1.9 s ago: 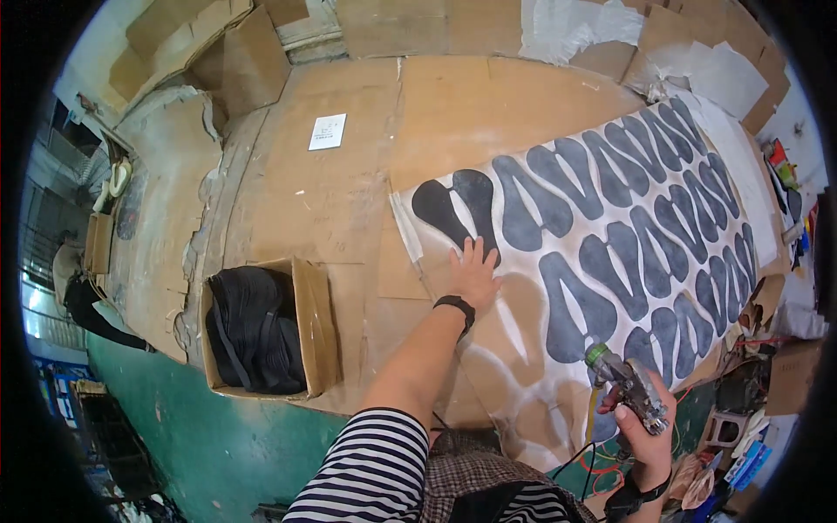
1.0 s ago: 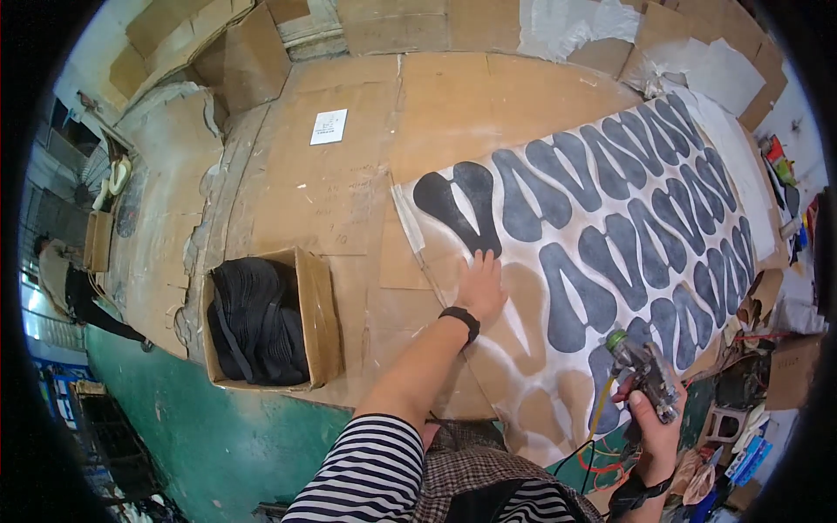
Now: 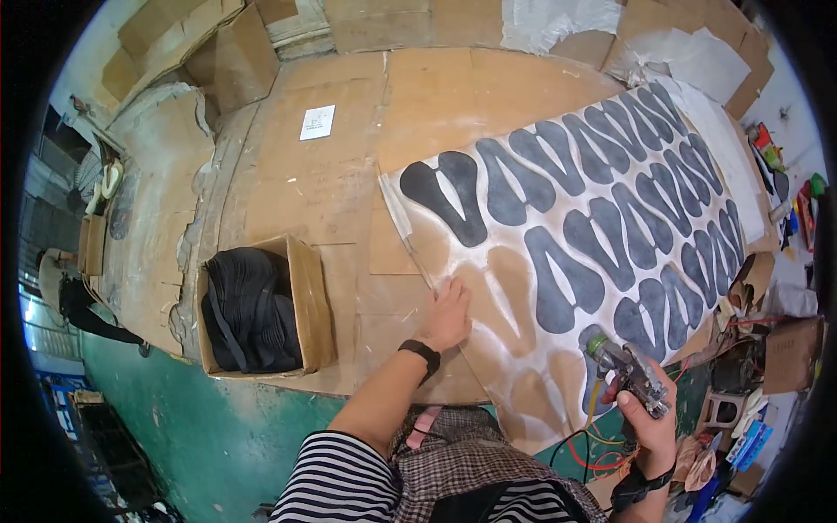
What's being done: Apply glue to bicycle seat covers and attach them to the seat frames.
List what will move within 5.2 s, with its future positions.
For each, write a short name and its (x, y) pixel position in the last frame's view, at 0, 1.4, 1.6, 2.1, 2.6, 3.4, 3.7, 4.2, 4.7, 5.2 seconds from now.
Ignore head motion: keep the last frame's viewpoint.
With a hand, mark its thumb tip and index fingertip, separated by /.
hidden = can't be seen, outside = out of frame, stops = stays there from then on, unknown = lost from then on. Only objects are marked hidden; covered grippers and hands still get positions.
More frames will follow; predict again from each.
metal spray gun with green nozzle: (630, 373) (646, 347) (646, 330) (641, 330) (634, 330) (641, 343) (648, 336) (642, 360) (648, 352) (649, 352)
black bicycle seat cover: hidden hidden hidden hidden hidden hidden hidden (223, 319) (220, 315) (237, 304)
left hand: (466, 320)/(466, 292) (464, 324)/(465, 292) (463, 324)/(465, 292) (462, 324)/(465, 292) (462, 322)/(466, 293) (432, 304)/(429, 291) (245, 323)/(233, 316) (228, 348)/(223, 346) (213, 343)/(210, 341) (230, 323)/(225, 310)
right hand: (619, 395)/(624, 357) (638, 368)/(637, 338) (637, 354)/(638, 326) (632, 354)/(634, 316) (622, 359)/(625, 315) (635, 368)/(639, 328) (642, 361)/(645, 327) (635, 385)/(634, 343) (645, 379)/(643, 337) (644, 377)/(643, 338)

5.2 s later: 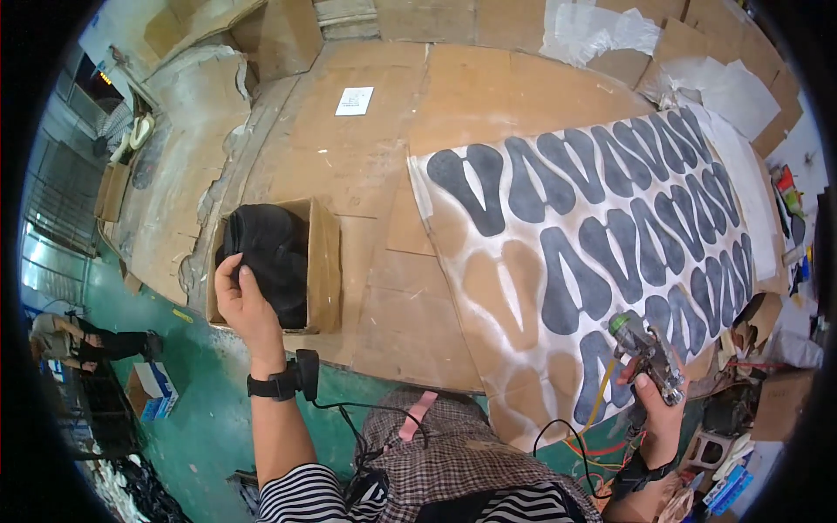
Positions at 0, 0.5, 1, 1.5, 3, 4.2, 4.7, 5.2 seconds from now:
metal spray gun with green nozzle: (649, 353) (648, 378) (648, 391) (662, 372) (640, 345) (550, 363) (583, 431) (481, 480)
black bicycle seat cover: (255, 251) (319, 270) (345, 278) (372, 268) (370, 270) (390, 346) (409, 368) (239, 397)
left hand: (245, 268)/(242, 255) (301, 263)/(304, 249) (325, 264)/(329, 250) (339, 265)/(342, 250) (346, 263)/(350, 250) (375, 332)/(378, 319) (405, 366)/(412, 352) (210, 391)/(200, 374)
right hand: (641, 376)/(643, 341) (639, 400)/(643, 361) (640, 414)/(644, 377) (654, 394)/(656, 363) (630, 368)/(634, 329) (552, 381)/(546, 376) (575, 443)/(573, 436) (476, 492)/(483, 483)

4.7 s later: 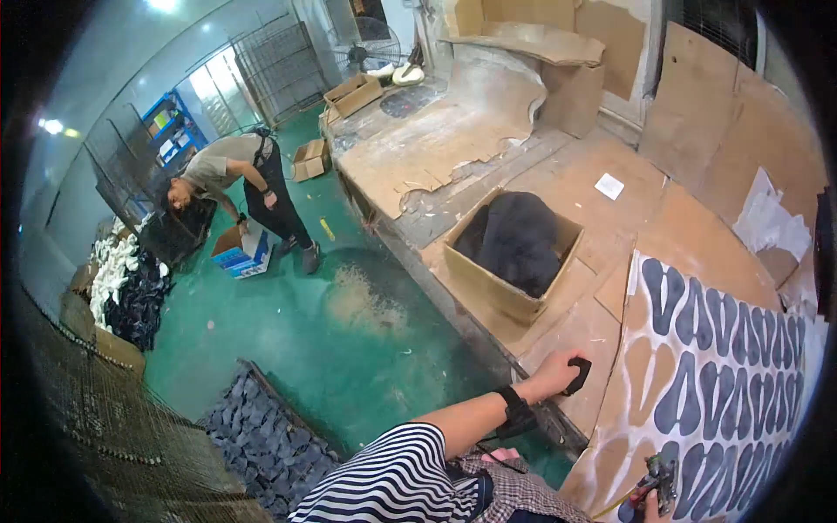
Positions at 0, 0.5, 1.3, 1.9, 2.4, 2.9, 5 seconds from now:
metal spray gun with green nozzle: (660, 481) (591, 476) (579, 470) (561, 472) (522, 444) (505, 439) (484, 425)
black bicycle seat cover: (577, 375) (435, 302) (423, 378) (405, 352) (386, 381) (375, 390) (316, 362)
left hand: (576, 372)/(588, 365) (413, 277)/(415, 260) (400, 353)/(403, 344) (393, 343)/(397, 336) (384, 366)/(386, 359) (365, 380)/(367, 374) (283, 358)/(282, 352)
right hand: (651, 489)/(648, 486) (580, 485)/(578, 487) (564, 480)/(564, 494) (544, 484)/(549, 489) (514, 464)/(530, 451) (493, 461)/(511, 439) (471, 440)/(478, 422)

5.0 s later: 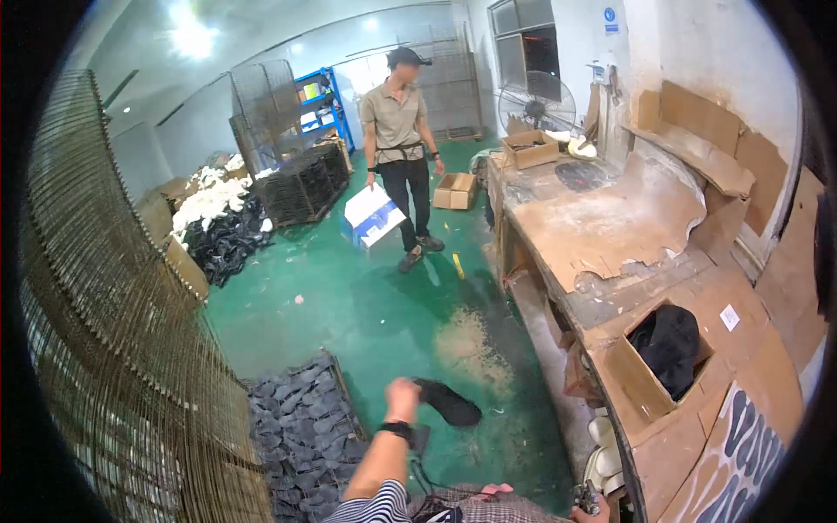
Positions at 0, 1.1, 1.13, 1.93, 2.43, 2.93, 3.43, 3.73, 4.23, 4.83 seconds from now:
black bicycle seat cover: (447, 401) (662, 480) (666, 486) (659, 475) (665, 471) (667, 470) (663, 471) (658, 462) (613, 405) (710, 457)
left hand: (412, 386)/(414, 379) (684, 458)/(690, 452) (687, 461)/(693, 455) (672, 468)/(678, 463) (676, 464)/(683, 457) (677, 461)/(683, 455) (672, 462)/(677, 457) (662, 448)/(668, 441) (631, 401)/(633, 386) (690, 477)/(693, 472)

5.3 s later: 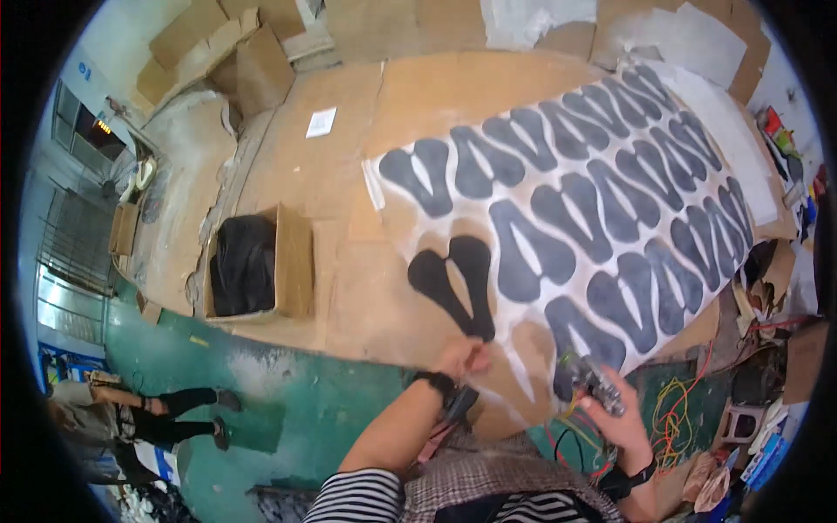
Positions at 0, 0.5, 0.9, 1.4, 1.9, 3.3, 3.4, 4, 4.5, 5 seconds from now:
metal spray gun with green nozzle: (592, 383) (580, 395) (577, 388) (587, 390) (614, 409) (637, 405) (646, 399) (631, 411) (647, 415) (645, 429)
black bicycle seat cover: (456, 284) (474, 295) (474, 277) (471, 262) stops
left hand: (480, 341)/(481, 345) (474, 239)/(475, 238) (477, 225)/(477, 224) (488, 272)/(490, 251) (499, 318)/(494, 302) (507, 308)/(502, 281) (507, 308)/(502, 282) (511, 320)/(504, 292) (513, 336)/(502, 307) (514, 349)/(504, 320)
right hand: (585, 402)/(594, 371) (569, 413)/(580, 383) (566, 406)/(576, 378) (576, 408)/(586, 375) (598, 429)/(609, 390) (622, 426)/(633, 389) (629, 421)/(640, 384) (617, 433)/(627, 393) (633, 438)/(641, 398) (634, 446)/(644, 407)

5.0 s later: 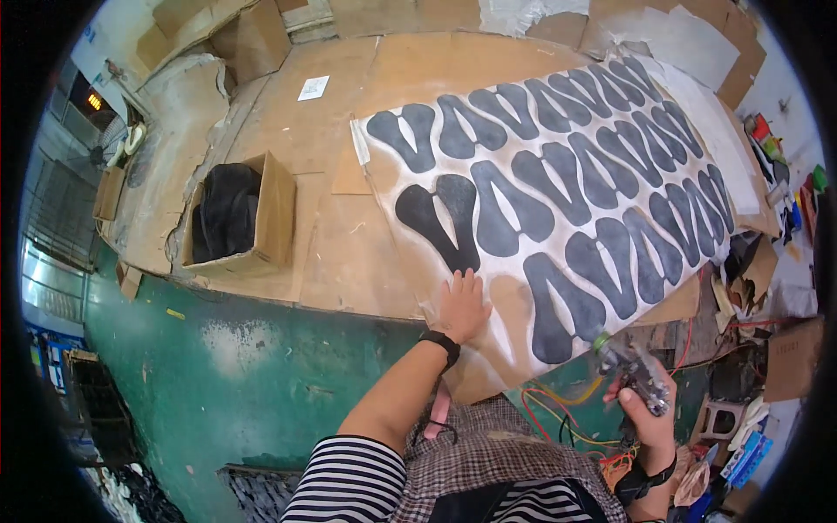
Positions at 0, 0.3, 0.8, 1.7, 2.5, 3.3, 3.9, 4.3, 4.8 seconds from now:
metal spray gun with green nozzle: (634, 373) (640, 371) (628, 392) (643, 367) (630, 350) (608, 343) (617, 356) (625, 369) (631, 395)
left hand: (487, 307)/(476, 277) (488, 310)/(477, 280) (443, 328)/(440, 325) (377, 366)/(377, 366) (381, 365)/(381, 369) (378, 367)/(380, 371) (381, 370)/(381, 372) stops
right hand: (625, 390)/(630, 351) (627, 393)/(631, 353) (617, 408)/(620, 369) (629, 388)/(634, 354) (619, 374)/(621, 341) (595, 371)/(598, 328) (602, 386)/(607, 341) (611, 396)/(615, 352) (620, 422)/(625, 377)

